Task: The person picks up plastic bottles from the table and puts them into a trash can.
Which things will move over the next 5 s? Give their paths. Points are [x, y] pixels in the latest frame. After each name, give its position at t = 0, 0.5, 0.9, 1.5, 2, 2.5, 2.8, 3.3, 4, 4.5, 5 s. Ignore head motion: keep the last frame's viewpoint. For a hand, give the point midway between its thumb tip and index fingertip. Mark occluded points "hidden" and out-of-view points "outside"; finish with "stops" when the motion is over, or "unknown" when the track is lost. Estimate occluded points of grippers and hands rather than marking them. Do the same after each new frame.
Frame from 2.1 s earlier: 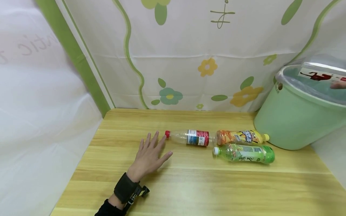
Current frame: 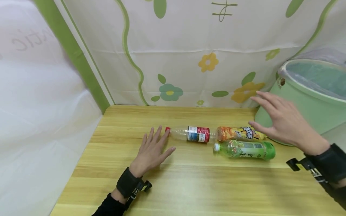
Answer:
red-capped water bottle: [193, 134] [193, 134] [193, 134] [193, 134] [193, 134] [193, 134] [193, 134] [193, 132] [199, 131] [205, 131] [215, 134]

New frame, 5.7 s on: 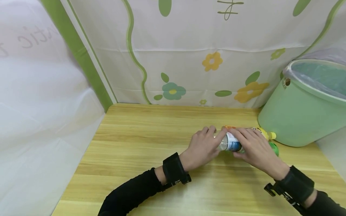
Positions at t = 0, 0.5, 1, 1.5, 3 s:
red-capped water bottle: [230, 142] [230, 143] [231, 143] [233, 143] [238, 141]
left hand: [224, 139] [224, 142] [220, 143] [202, 130] unknown
right hand: [231, 143] [233, 145] [235, 146] [238, 146] [244, 143]

